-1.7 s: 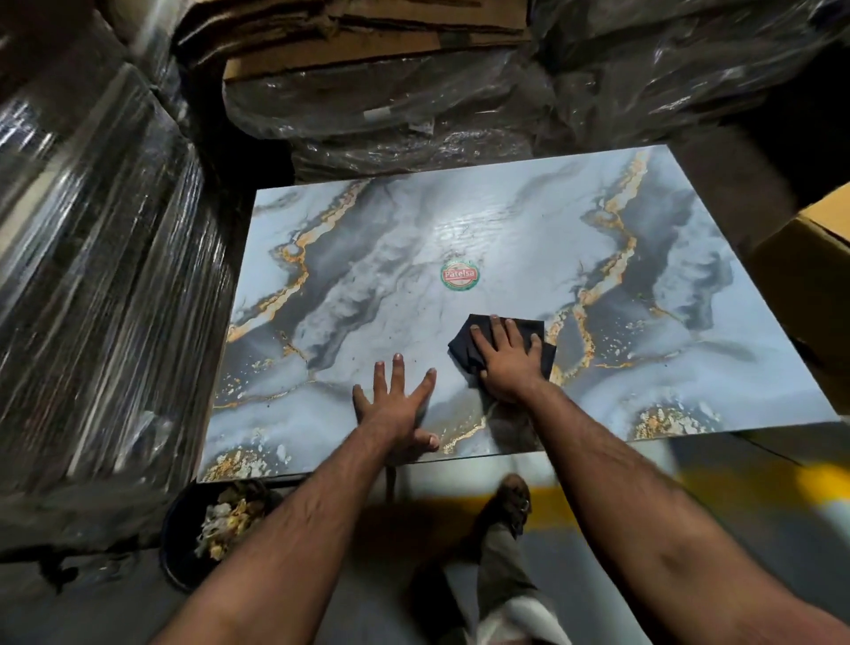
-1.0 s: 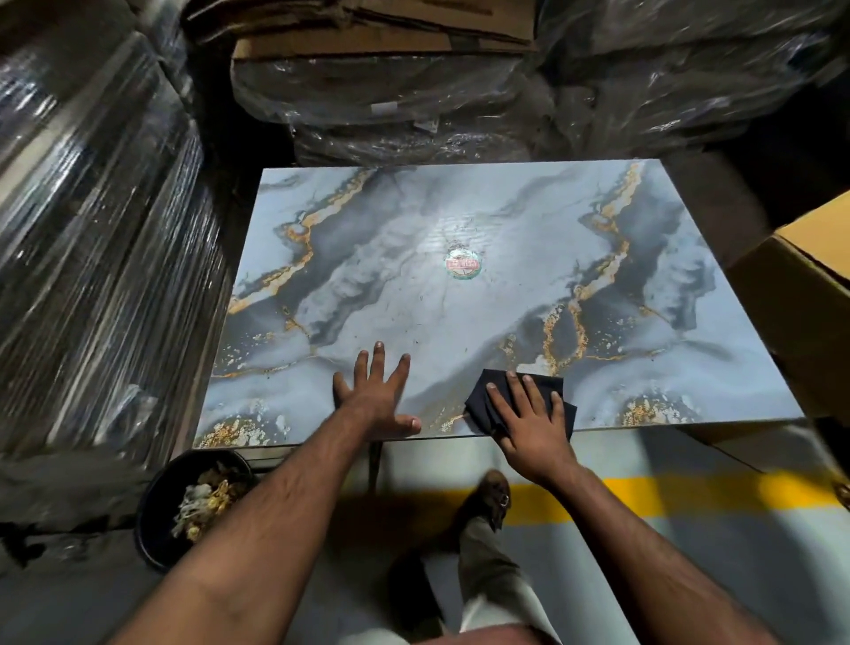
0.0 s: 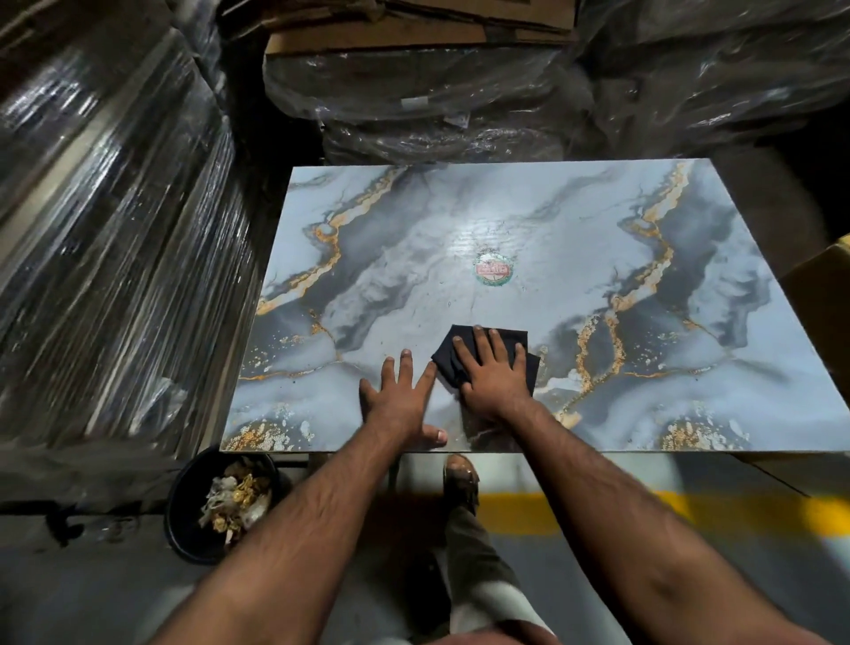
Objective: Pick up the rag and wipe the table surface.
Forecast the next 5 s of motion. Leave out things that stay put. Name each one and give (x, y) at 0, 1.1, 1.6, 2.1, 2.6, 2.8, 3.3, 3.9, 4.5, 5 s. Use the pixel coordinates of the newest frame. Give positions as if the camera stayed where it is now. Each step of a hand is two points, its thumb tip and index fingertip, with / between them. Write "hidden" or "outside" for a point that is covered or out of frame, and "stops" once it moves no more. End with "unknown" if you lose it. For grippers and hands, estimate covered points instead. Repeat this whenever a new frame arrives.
dark folded rag: (486, 360) (476, 304) (477, 306) (475, 298) (471, 241) (472, 258) (464, 235) (461, 210) (454, 183) (456, 181)
left hand: (445, 437)/(430, 361) (417, 316)/(411, 299) (423, 292)/(418, 241) (424, 295)/(417, 243) (418, 275)/(406, 230) (413, 268)/(404, 218) stops
right hand: (464, 382)/(458, 333) (457, 325)/(450, 281) (465, 349)/(455, 305) (467, 348)/(456, 307) (455, 259)/(450, 220) (459, 276)/(450, 237) (448, 251)/(442, 215) (446, 224)/(441, 190) (437, 193)/(439, 164) (437, 191)/(442, 164)

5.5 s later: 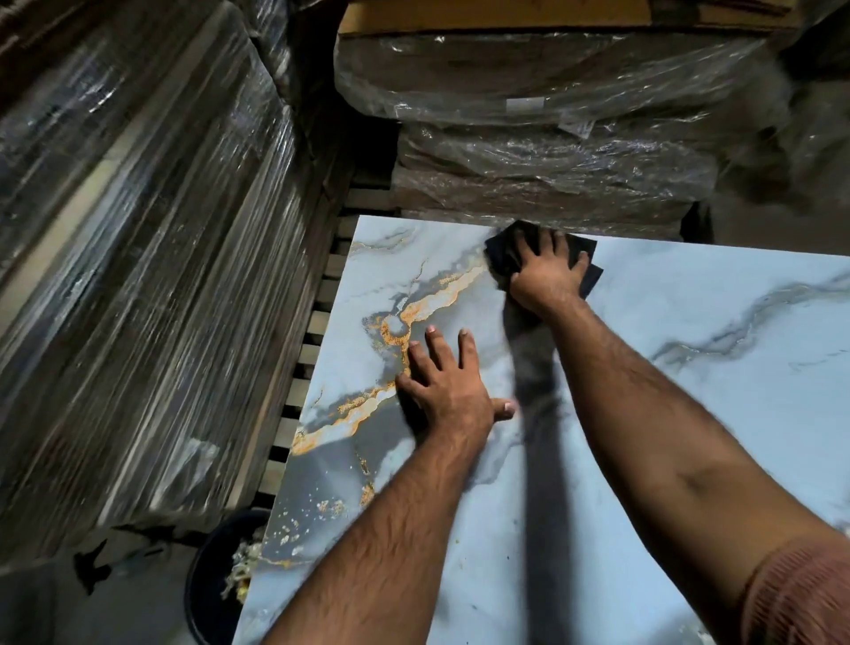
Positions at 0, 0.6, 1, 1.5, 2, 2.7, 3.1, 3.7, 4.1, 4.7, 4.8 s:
dark folded rag: (542, 261) (531, 346) (532, 322) (537, 322) (523, 452) (511, 484) (510, 594) (500, 621) (491, 634) outside outside
left hand: (514, 402)/(461, 327) (475, 447)/(457, 344) (473, 477)/(456, 367) (470, 478)/(442, 393) (435, 548)/(435, 438) (436, 552)/(430, 450) (422, 567)/(426, 466) outside/(420, 536) outside/(407, 548) (330, 623)/(347, 542) (334, 622)/(347, 541)
right hand: (515, 273)/(521, 232) (505, 374)/(501, 316) (508, 345)/(500, 293) (511, 342)/(507, 291) (500, 476)/(488, 411) (487, 513)/(475, 441) outside/(474, 587) outside/(465, 589) outside/(457, 581) outside/(364, 619) outside

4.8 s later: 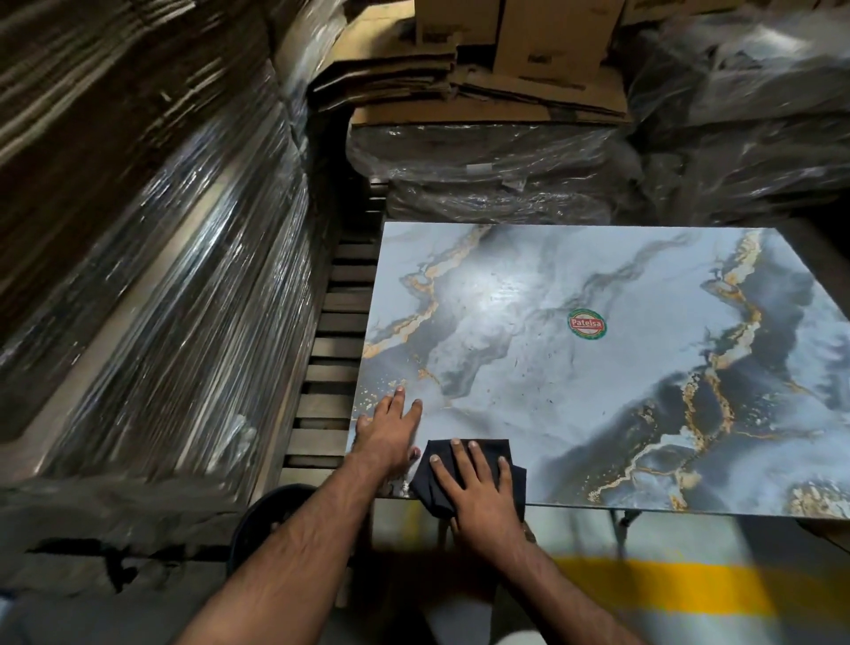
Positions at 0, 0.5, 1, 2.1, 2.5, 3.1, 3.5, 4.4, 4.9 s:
dark folded rag: (467, 477) (466, 436) (462, 392) (458, 361) (465, 359) (460, 308) (458, 273) (454, 242) (417, 239)
left hand: (415, 446)/(416, 395) (416, 445)/(410, 391) (409, 413)/(413, 380) (412, 349)/(410, 309) (408, 345)/(408, 310) (409, 308)/(409, 285) (419, 307)/(410, 269) (421, 302)/(411, 264) (419, 303)/(388, 269)
right hand: (454, 545)/(440, 469) (448, 457)/(440, 402) (438, 412)/(436, 365) (442, 387)/(434, 340) (449, 387)/(441, 341) (445, 324)/(438, 287) (443, 286)/(437, 255) (444, 253)/(435, 227) (408, 253)/(400, 226)

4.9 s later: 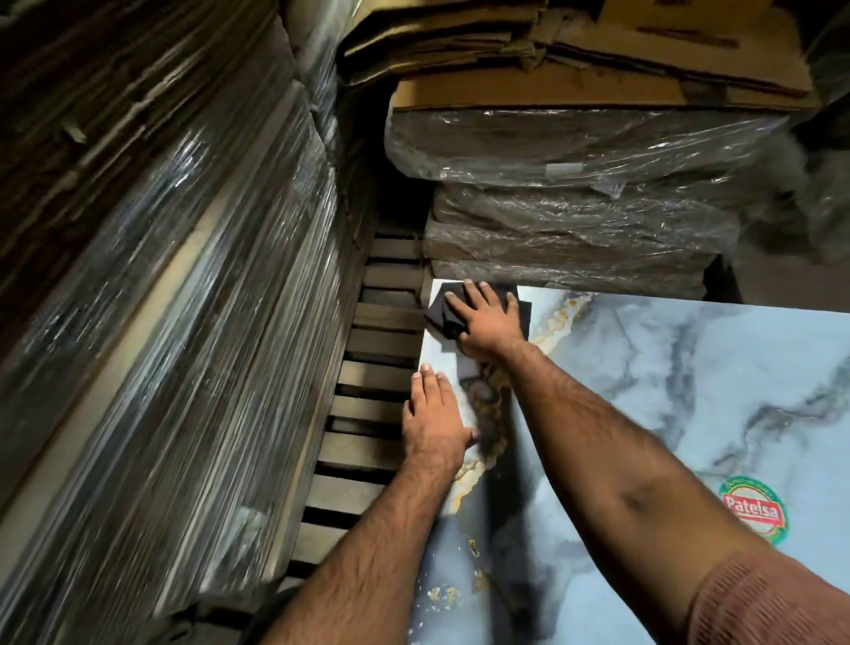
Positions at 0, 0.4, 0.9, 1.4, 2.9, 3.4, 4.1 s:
dark folded rag: (478, 313) (448, 312) (462, 380) (473, 351) (449, 564) (455, 542) (443, 605)
left hand: (477, 427)/(434, 367) (448, 414)/(440, 368) (437, 513)/(406, 421) (438, 510)/(407, 432) (391, 617)/(379, 574) outside outside
right hand: (464, 334)/(454, 289) (425, 332)/(416, 300) (440, 403)/(431, 352) (452, 371)/(444, 325) (413, 597)/(409, 526) (427, 566)/(417, 502) (412, 632)/(401, 559)

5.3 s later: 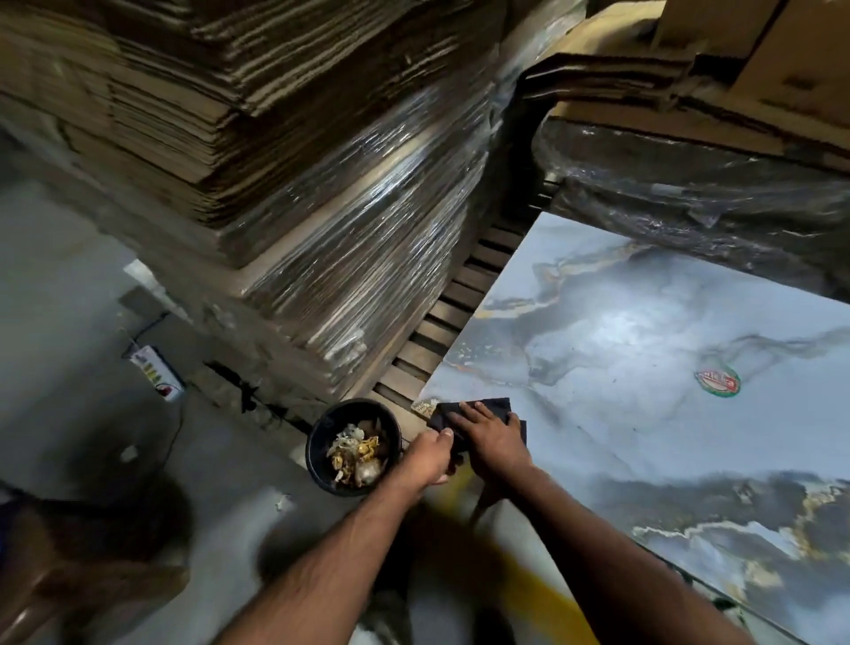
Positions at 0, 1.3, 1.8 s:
dark folded rag: (477, 424) outside outside
left hand: (448, 430)/(455, 441) outside outside
right hand: (469, 447)/(448, 403) outside outside

